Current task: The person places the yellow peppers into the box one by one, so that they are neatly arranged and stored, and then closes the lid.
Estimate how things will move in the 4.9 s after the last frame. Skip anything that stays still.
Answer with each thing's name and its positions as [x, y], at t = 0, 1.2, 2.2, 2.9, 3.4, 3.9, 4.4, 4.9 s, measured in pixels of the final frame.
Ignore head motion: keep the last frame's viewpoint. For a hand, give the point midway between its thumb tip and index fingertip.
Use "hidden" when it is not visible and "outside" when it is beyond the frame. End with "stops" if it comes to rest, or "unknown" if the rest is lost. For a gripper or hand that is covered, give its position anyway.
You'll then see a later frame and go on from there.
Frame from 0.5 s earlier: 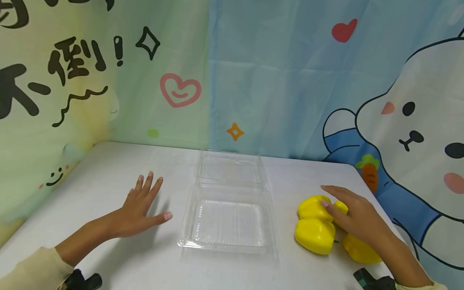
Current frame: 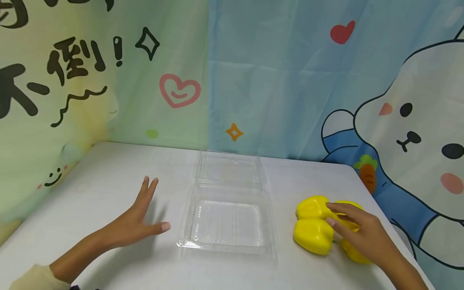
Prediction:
yellow bell pepper: [314, 236] [314, 236] [306, 234] [300, 235] [302, 229] [299, 221] [287, 218] [275, 215]
left hand: [171, 198] [195, 211] [203, 219] stops
right hand: [329, 209] [321, 225] [313, 229] [310, 228] [312, 222] [311, 215] [300, 212] [289, 209]

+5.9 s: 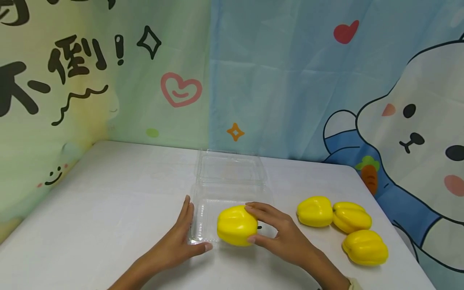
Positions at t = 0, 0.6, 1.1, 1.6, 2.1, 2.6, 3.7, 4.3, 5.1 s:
yellow bell pepper: [237, 226] [224, 222] [214, 221] [214, 221] [215, 224] stops
right hand: [251, 220] [239, 217] [229, 216] [228, 216] [228, 219] [228, 217] [229, 216] [228, 218] [240, 211]

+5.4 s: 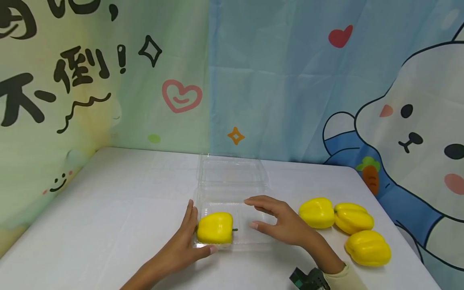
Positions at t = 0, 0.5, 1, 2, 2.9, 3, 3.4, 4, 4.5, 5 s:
yellow bell pepper: [317, 213] [317, 213] [317, 213] [317, 213] [314, 211] [314, 211] [310, 210] [308, 212] [306, 210] [305, 205]
right hand: [253, 211] [272, 204] [289, 198] [324, 190] [315, 203] [315, 204] [311, 203] [308, 203] [307, 200] [307, 194]

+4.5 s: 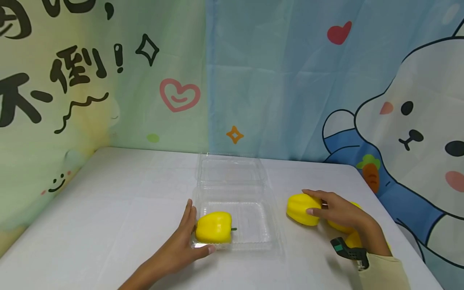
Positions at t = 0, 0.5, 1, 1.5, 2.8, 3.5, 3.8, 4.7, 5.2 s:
yellow bell pepper: [304, 209] [303, 204] [300, 197] [294, 194] [267, 206] [261, 215] [260, 217] [256, 223] [254, 225]
right hand: [306, 199] [307, 193] [307, 187] [302, 184] [275, 196] [267, 206] [265, 209] [261, 214] [260, 217]

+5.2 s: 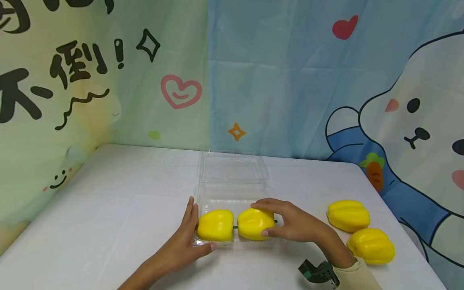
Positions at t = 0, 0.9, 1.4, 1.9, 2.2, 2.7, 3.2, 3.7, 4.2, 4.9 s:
right hand: [261, 216] [260, 219] [259, 219] [259, 218] [259, 218] [266, 209] [289, 212] [303, 215] [334, 204] [351, 204]

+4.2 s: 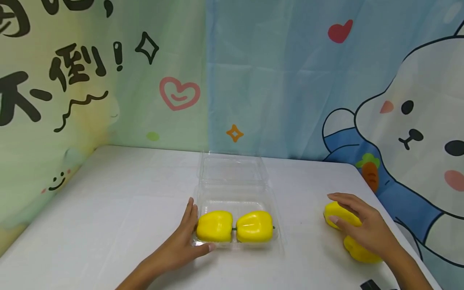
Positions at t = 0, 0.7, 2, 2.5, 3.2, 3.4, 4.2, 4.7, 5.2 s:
yellow bell pepper: [341, 216] [341, 216] [339, 214] [335, 209] [324, 205] [321, 204] [305, 199] [295, 196] [284, 192]
right hand: [331, 204] [347, 204] [341, 207] [338, 201] [329, 197] [326, 197] [311, 192] [302, 190] [292, 188]

